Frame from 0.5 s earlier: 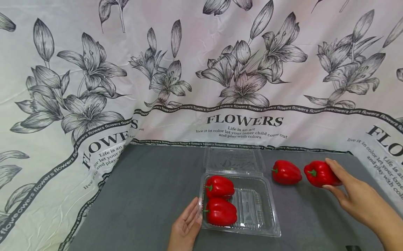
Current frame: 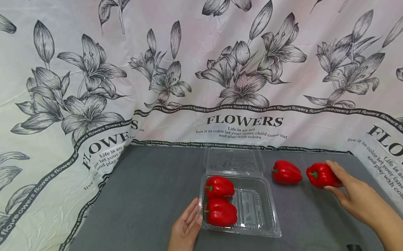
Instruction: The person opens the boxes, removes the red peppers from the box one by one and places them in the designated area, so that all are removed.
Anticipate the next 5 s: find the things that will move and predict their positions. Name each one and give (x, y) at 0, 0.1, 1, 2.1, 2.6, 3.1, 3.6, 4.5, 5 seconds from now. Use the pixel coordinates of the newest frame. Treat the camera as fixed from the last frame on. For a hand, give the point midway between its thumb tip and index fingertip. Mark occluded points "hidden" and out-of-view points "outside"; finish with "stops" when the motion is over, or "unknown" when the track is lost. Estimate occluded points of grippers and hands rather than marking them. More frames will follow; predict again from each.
right hand: (326, 173) (326, 173) (324, 175) (322, 174) (323, 174) (326, 175) (306, 174) (271, 191) (251, 205)

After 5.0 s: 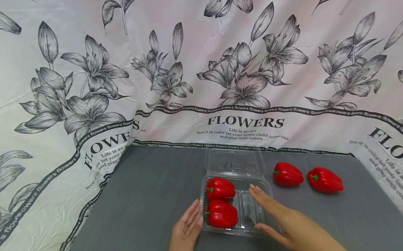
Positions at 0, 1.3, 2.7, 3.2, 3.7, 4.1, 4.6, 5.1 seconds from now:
right hand: (252, 206) (227, 213) (220, 212) stops

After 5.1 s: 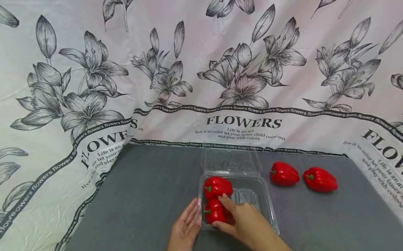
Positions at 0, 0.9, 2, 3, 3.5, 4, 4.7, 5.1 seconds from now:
red bell pepper: (218, 212) (219, 213) (221, 212) (222, 210) (228, 208) (239, 199) (258, 190) (269, 187)
right hand: (217, 210) (219, 210) (224, 207) (227, 205) (233, 202) (244, 194) (264, 187) (276, 184)

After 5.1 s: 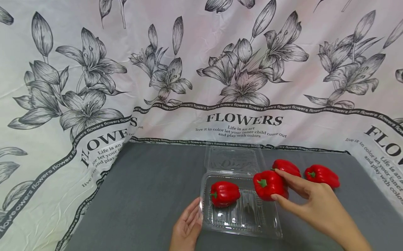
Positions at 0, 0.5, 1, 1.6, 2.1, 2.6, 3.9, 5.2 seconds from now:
red bell pepper: (270, 185) (286, 182) (298, 184) (301, 190) (299, 197) (297, 199) stops
right hand: (277, 183) (293, 182) (303, 184) (305, 189) (299, 194) (298, 196) (296, 196) (268, 185)

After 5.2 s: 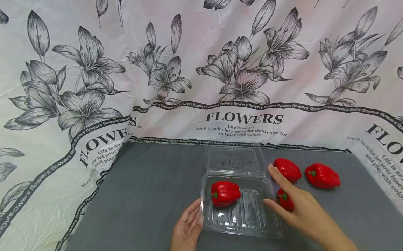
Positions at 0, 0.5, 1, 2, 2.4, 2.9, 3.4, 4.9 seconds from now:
right hand: (268, 184) (245, 189) (235, 193) (228, 193) (227, 194) (225, 193) (224, 191) (227, 193)

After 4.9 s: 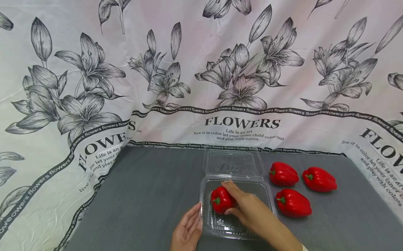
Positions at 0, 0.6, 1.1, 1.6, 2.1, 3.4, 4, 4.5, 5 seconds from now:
red bell pepper: (224, 199) (228, 196) (236, 191) (247, 187) (260, 182) (292, 177) (304, 178) (313, 180) (324, 184)
right hand: (226, 196) (232, 194) (240, 190) (252, 187) (264, 182) (296, 179) (308, 178) (316, 179) (328, 182)

